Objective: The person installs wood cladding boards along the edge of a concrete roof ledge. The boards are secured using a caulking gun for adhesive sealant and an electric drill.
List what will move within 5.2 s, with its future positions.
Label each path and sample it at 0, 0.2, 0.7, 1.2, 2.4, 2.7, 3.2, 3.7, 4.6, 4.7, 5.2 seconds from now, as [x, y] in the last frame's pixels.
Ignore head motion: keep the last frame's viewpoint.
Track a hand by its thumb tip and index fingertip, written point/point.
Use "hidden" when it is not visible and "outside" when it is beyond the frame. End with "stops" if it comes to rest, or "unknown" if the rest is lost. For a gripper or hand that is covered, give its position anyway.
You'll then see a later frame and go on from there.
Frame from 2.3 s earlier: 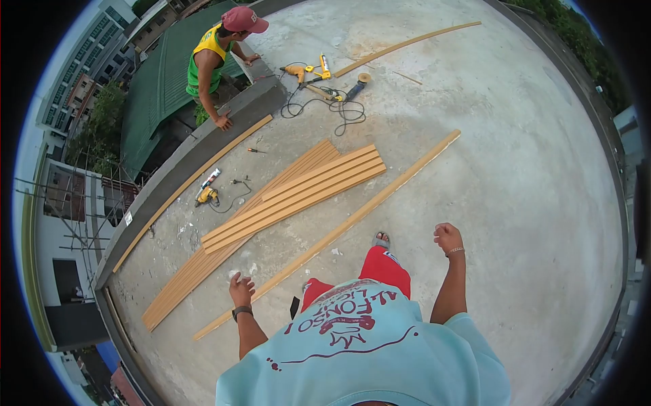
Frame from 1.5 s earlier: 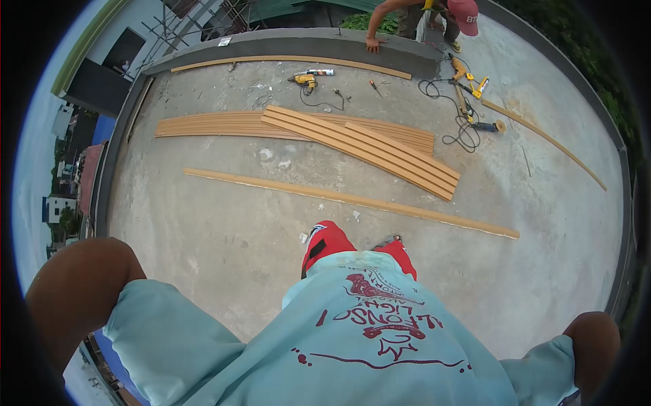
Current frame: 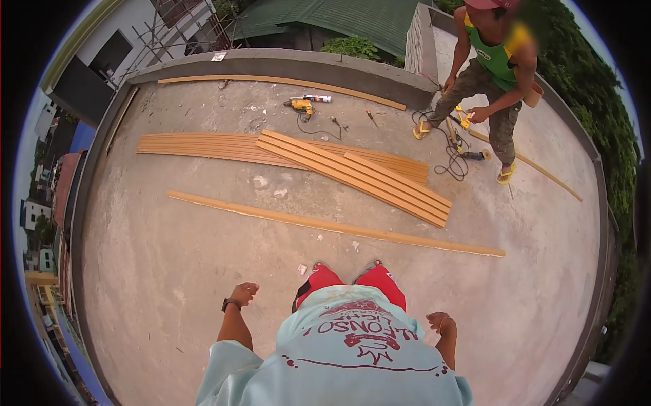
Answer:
left hand: [258, 287]/[256, 286] [268, 321]/[271, 330] [284, 236]/[282, 220] [154, 206]/[162, 157] [194, 195]/[199, 197] [154, 172]/[158, 175] [145, 117]/[148, 121] [142, 94]/[143, 97] [122, 23]/[127, 16] [125, 19]/[129, 14] [153, 36]/[159, 35]
right hand: [427, 315]/[429, 314] [421, 325]/[417, 327] [425, 180]/[421, 183] [377, 207]/[376, 210] [234, 86]/[236, 90] [228, 97]/[230, 100] [218, 102]/[220, 106] [209, 48]/[211, 51] [187, 70]/[188, 73] [189, 59]/[190, 62] [182, 52]/[183, 55]

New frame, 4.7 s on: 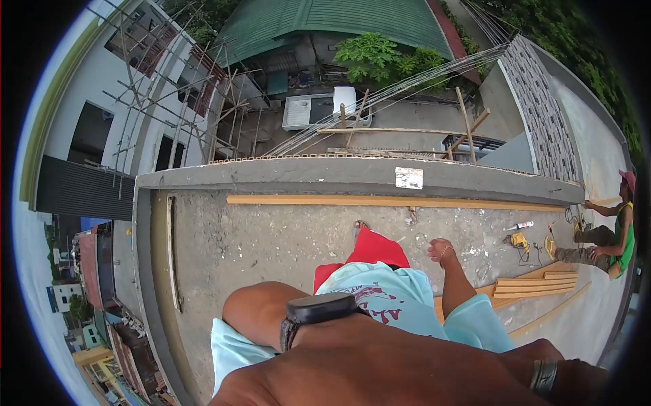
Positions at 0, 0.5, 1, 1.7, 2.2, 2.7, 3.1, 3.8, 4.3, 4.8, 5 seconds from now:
left hand: outside [308, 204]/[316, 188] [289, 165]/[304, 149] [281, 193]/[287, 183] [305, 205]/[309, 198] [361, 229]/[358, 229] [392, 219]/[386, 219] [444, 215]/[438, 217] [407, 272]/[404, 273] [388, 256]/[379, 251] [397, 250]/[381, 242]

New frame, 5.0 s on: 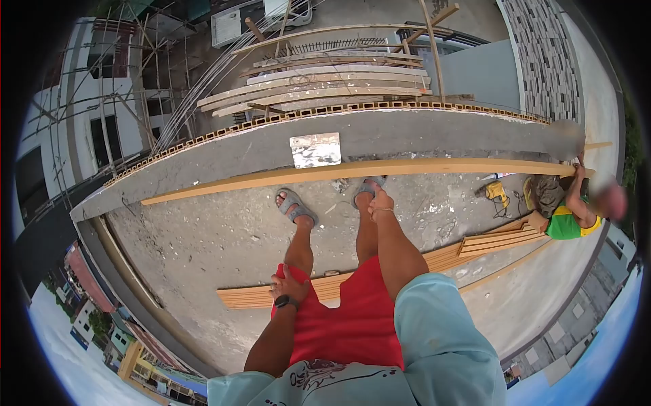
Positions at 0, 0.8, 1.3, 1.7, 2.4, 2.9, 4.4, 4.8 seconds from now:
long tan wood-look trim strip: [354, 168] [352, 205] [369, 217] [355, 165] [331, 129] [277, 125] [273, 124] [271, 127]
left hand: [306, 281]/[286, 267] [277, 241]/[255, 214] [233, 255]/[234, 231] [201, 232]/[204, 205] [161, 179]/[167, 157] [183, 154]/[191, 135] [211, 141]/[213, 131] [211, 140]/[212, 129]
right hand: [369, 182]/[369, 190] [405, 188]/[403, 187] [413, 194]/[409, 192] [395, 141]/[391, 142] [393, 125]/[395, 127] [304, 174]/[310, 166] [278, 116]/[286, 112] [273, 119]/[285, 112]

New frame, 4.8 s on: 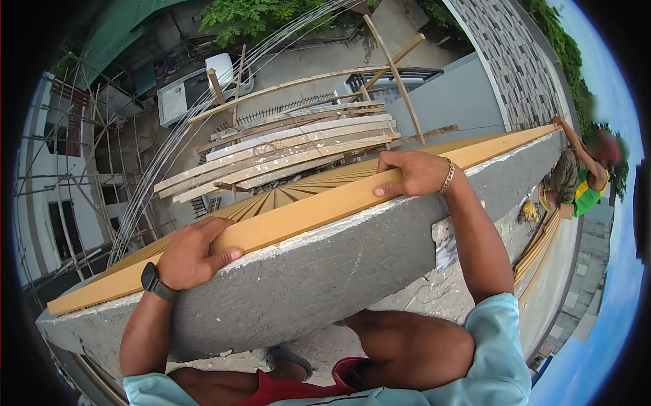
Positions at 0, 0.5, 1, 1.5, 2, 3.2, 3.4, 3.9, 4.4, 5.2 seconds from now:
long tan wood-look trim strip: [317, 208] [307, 214] [368, 192] [375, 187] [379, 186] [364, 192] [332, 205] [313, 211] [314, 212] [308, 213]
left hand: [240, 254]/[228, 226] [249, 248]/[228, 233] [253, 246]/[224, 229] [245, 254]/[213, 244] [245, 254]/[219, 241] [246, 257]/[223, 230] [242, 248]/[224, 231] [244, 255]/[224, 234] [242, 258]/[225, 235] [243, 257]/[224, 225]
right hand: [378, 190]/[384, 175] [286, 214]/[317, 209] [259, 247]/[296, 222] [261, 243]/[281, 214] [262, 244]/[280, 215] [268, 251]/[274, 225] [272, 226]/[284, 216] [333, 212]/[326, 187] [335, 213]/[325, 193] [348, 210]/[324, 190]

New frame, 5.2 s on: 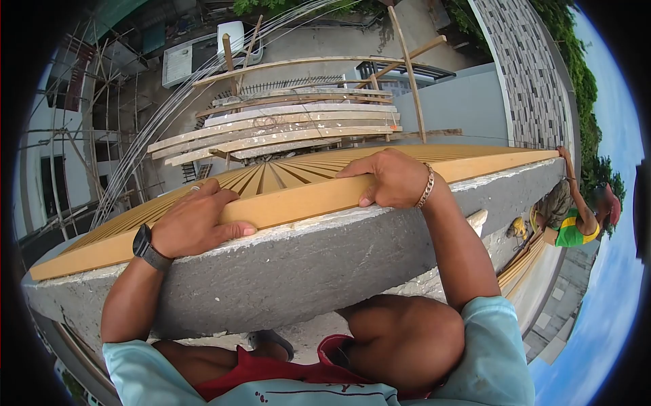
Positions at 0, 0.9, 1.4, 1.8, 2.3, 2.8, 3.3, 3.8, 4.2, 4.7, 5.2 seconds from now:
long tan wood-look trim strip: [325, 197] [346, 193] [375, 184] [396, 179] [401, 178] [417, 176] [414, 175] [419, 176] [419, 175] [424, 175] [424, 176]
left hand: [252, 235]/[231, 197] [253, 234]/[231, 201] [274, 229]/[241, 203] [331, 210]/[287, 194] [330, 214]/[288, 190] [327, 214]/[288, 190] [321, 212]/[286, 189] [324, 212]/[287, 188] [323, 212]/[287, 187] [324, 213]/[287, 191] [326, 216]/[294, 188]
right hand: [365, 199]/[343, 176] [352, 204]/[344, 181] [349, 203]/[344, 182] [350, 204]/[343, 179] [350, 204]/[342, 177] [351, 206]/[342, 181] [348, 207]/[339, 179] [352, 205]/[342, 181] [354, 205]/[344, 181] [339, 198]/[358, 181] [340, 199]/[359, 183]

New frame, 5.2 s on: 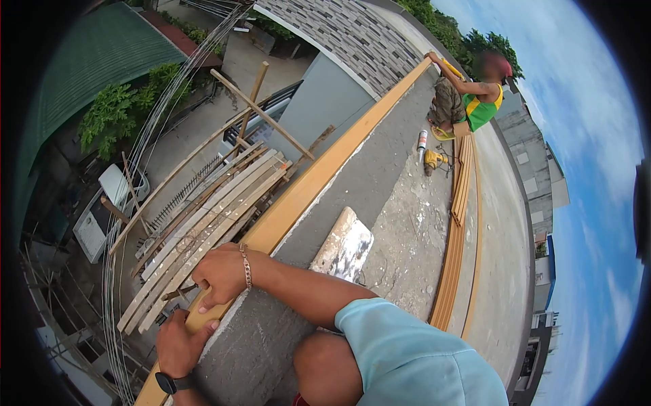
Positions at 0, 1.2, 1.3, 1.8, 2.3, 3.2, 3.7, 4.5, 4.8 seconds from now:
long tan wood-look trim strip: [262, 238] [262, 237] [262, 237] [263, 237] [262, 239] [241, 264] stops

